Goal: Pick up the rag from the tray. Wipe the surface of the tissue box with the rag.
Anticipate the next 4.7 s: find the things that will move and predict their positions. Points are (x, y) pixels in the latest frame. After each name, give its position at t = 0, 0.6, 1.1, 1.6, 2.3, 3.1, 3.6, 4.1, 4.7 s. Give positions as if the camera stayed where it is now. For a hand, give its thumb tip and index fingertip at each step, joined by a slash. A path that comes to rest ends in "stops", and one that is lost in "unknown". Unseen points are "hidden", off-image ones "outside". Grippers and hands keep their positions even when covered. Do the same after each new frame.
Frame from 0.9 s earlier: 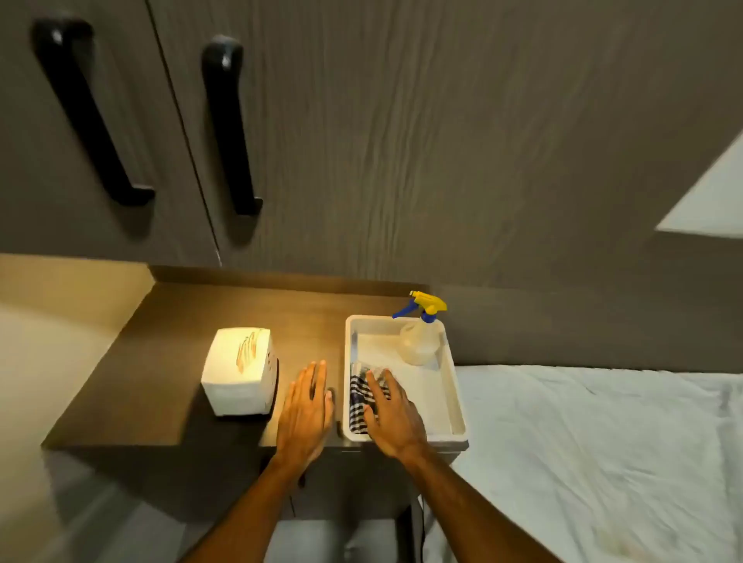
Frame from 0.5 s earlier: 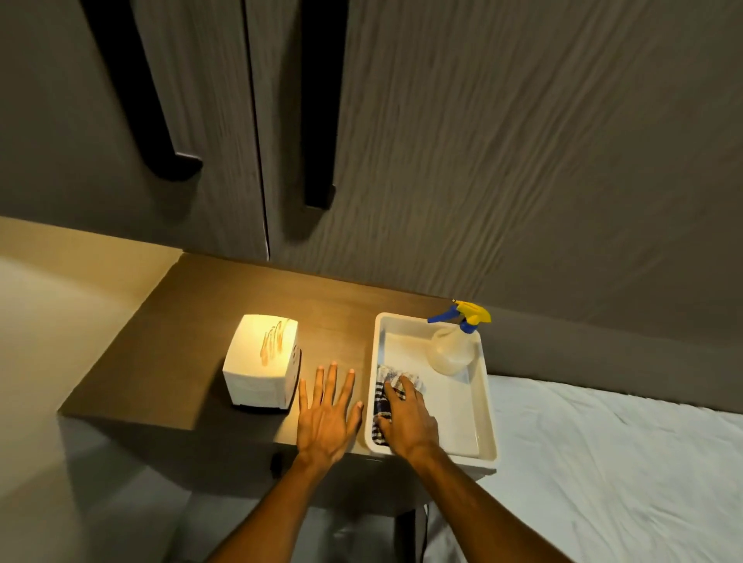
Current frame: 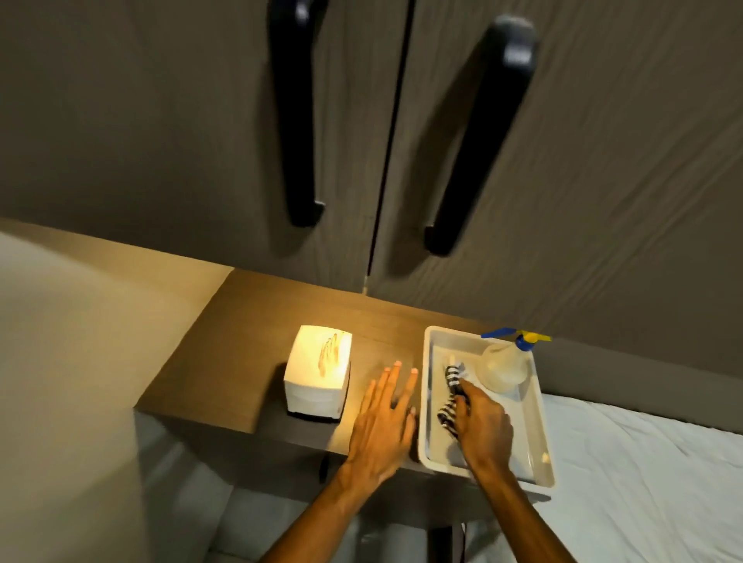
blue and white checkered rag: (453, 398) (320, 337) (323, 333) (325, 327) (332, 346) (337, 343) (336, 350) (332, 345) (363, 392)
left hand: (416, 406)/(411, 369) (305, 358)/(304, 336) (308, 354)/(308, 324) (307, 354)/(311, 326) (312, 353)/(310, 322) (309, 353)/(307, 320) (308, 351)/(306, 318) (310, 352)/(309, 318) (319, 344)/(312, 313)
right hand: (455, 394)/(460, 383) (302, 363)/(314, 328) (309, 360)/(324, 323) (314, 347)/(332, 315) (295, 383)/(319, 343) (307, 372)/(335, 343) (302, 391)/(326, 348) (305, 383)/(320, 341) (353, 412)/(368, 377)

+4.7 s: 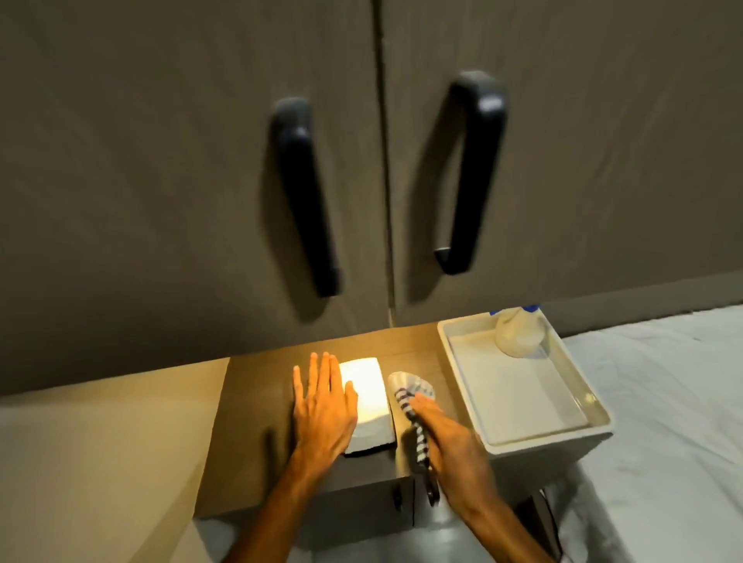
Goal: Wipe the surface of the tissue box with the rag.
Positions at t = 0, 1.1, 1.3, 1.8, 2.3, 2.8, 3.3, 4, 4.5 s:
blue and white checkered rag: (412, 410) (389, 382) (388, 375) (394, 384) (396, 380) (395, 387) (398, 383) (395, 397) (406, 415)
left hand: (351, 382)/(332, 356) (383, 372)/(366, 351) (384, 373)/(366, 351) (381, 374)/(365, 353) stops
right hand: (410, 432)/(411, 394) (396, 394)/(390, 377) (396, 379)/(390, 370) (400, 393)/(392, 386) (397, 390)/(395, 376) (402, 402)/(398, 393) (400, 404)/(398, 391) (399, 412)/(393, 398) (419, 408)/(415, 401)

